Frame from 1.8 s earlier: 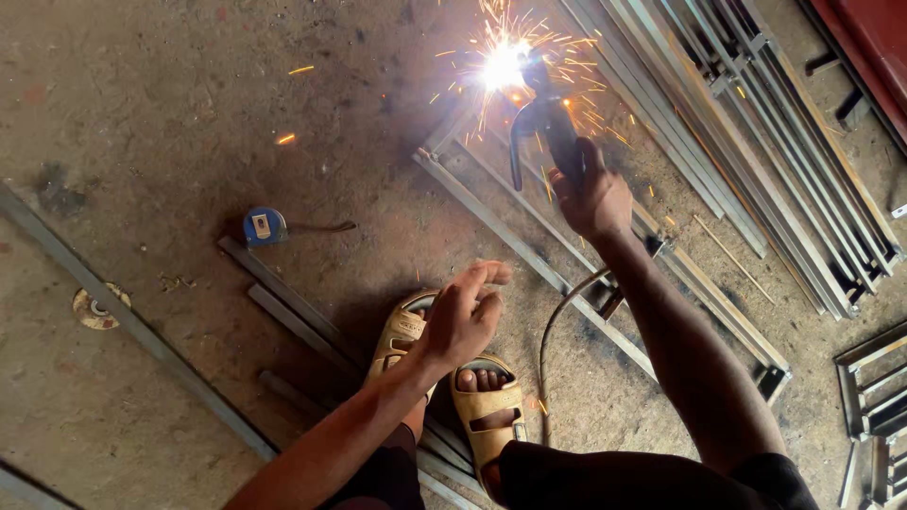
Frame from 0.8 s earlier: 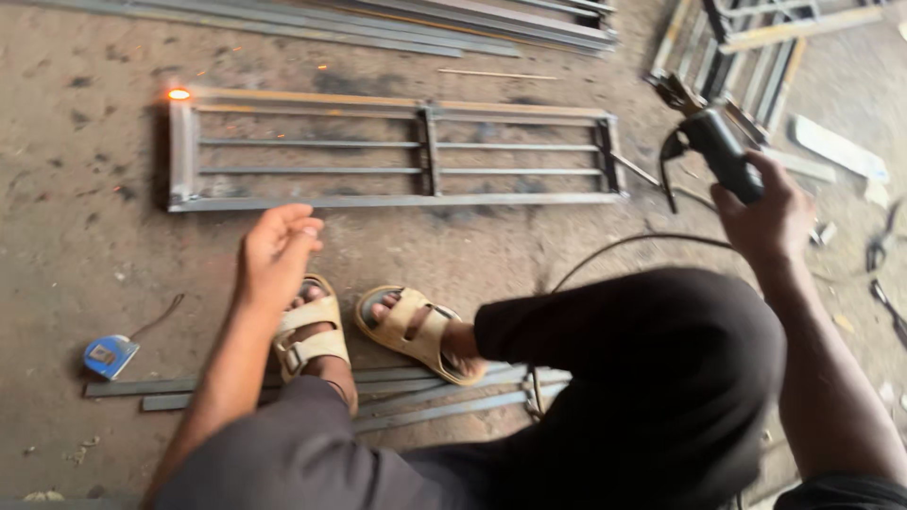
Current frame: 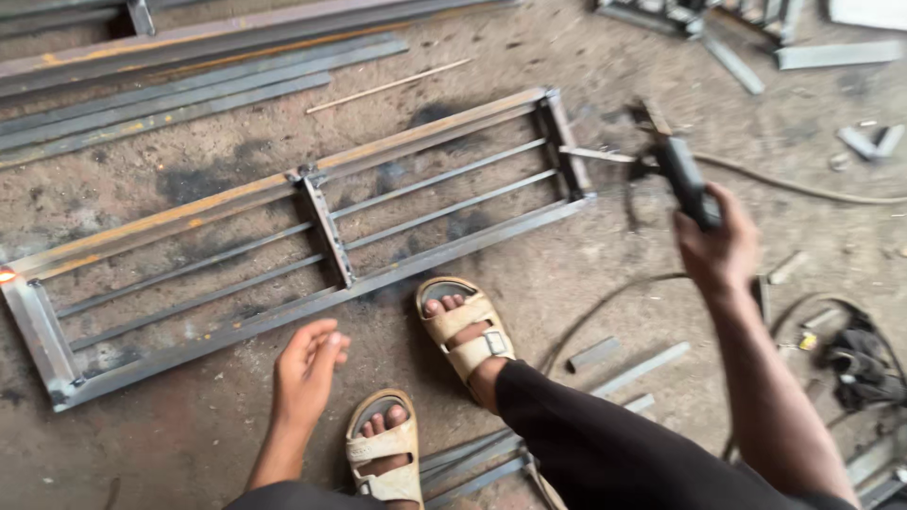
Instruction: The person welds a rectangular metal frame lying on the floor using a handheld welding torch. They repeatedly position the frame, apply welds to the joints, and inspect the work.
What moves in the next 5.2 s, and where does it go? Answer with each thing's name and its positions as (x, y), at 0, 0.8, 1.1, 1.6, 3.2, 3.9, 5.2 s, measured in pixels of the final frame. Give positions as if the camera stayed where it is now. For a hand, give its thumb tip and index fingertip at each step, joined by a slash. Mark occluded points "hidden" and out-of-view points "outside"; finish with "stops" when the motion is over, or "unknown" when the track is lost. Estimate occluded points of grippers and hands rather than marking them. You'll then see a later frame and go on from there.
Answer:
welding torch (black electrode holder): (680, 173) (727, 209) stops
rectangular metal frame with bars: (319, 237) (319, 237) (319, 237) (293, 265) (500, 232) outside outside
ground cable with flat metal strip: (595, 154) (595, 154) (577, 179) (634, 215) stops
left hand: (335, 339)/(335, 326) (203, 248)/(205, 248) (144, 331)/(139, 326) (215, 387)/(179, 361) (297, 260)/(269, 221) outside (231, 170)/(209, 152)
right hand: (680, 215)/(707, 189) (617, 163)/(623, 141) (562, 118)/(574, 137) (447, 258)/(464, 233) (580, 228)/(524, 227) unknown

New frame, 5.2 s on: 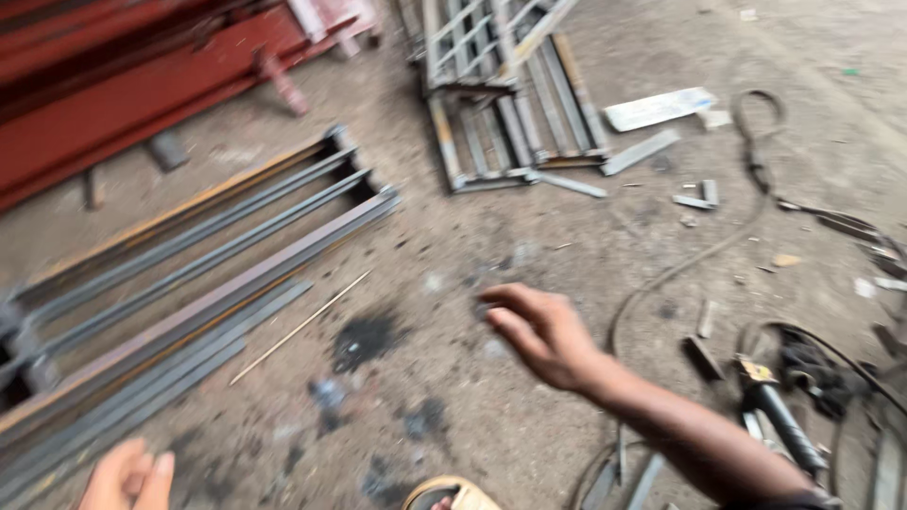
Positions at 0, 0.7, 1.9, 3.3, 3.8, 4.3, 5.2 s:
rectangular metal frame with bars: hidden hidden outside (302, 450) (382, 447) (414, 464) (385, 503)
ground cable with flat metal strip: (621, 446) (621, 446) (621, 446) (621, 446) (621, 446) (621, 446) (793, 472)
left hand: (165, 453)/(137, 440) (87, 410)/outside outside outside outside outside outside
right hand: (497, 315)/(489, 297) (592, 337)/(590, 302) outside (552, 376)/(555, 365) (634, 406)/(658, 411) (835, 415)/(882, 392) (686, 448)/(700, 435)

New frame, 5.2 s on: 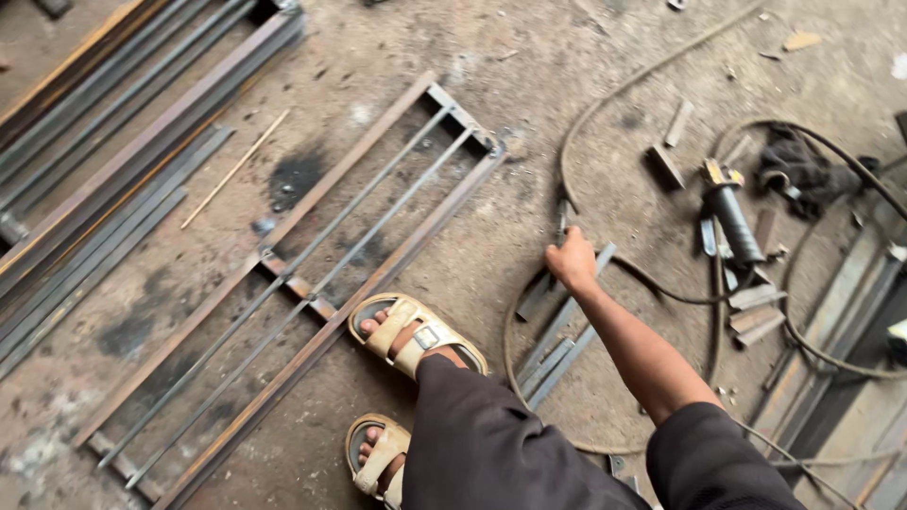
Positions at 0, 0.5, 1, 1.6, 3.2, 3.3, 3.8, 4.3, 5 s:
welding torch (black electrode holder): (730, 213) (730, 213) (699, 255) (703, 265) (594, 128) stops
ground cable with flat metal strip: (563, 229) (466, 120) (395, 100) stops
thin welding rod: (235, 169) (235, 169) (235, 169) (235, 169) hidden (193, 164) (460, 222) (464, 234) (460, 235)
short angle iron piece: (534, 296) (534, 296) (534, 296) (534, 296) (534, 296) (534, 296) (514, 336) (522, 318) (512, 204)
left hand: (187, 443)/(160, 444) (90, 509)/(57, 505) (48, 503)/outside (150, 437)/(102, 393) unknown
right hand: (549, 240)/(565, 229) (484, 137)/(482, 133) (681, 254)/(711, 241) (691, 270)/(734, 272) (514, 281)/(537, 271) (508, 289)/(526, 275) (517, 309)/(527, 305) (519, 322)/(535, 325) (499, 216)/(515, 216)

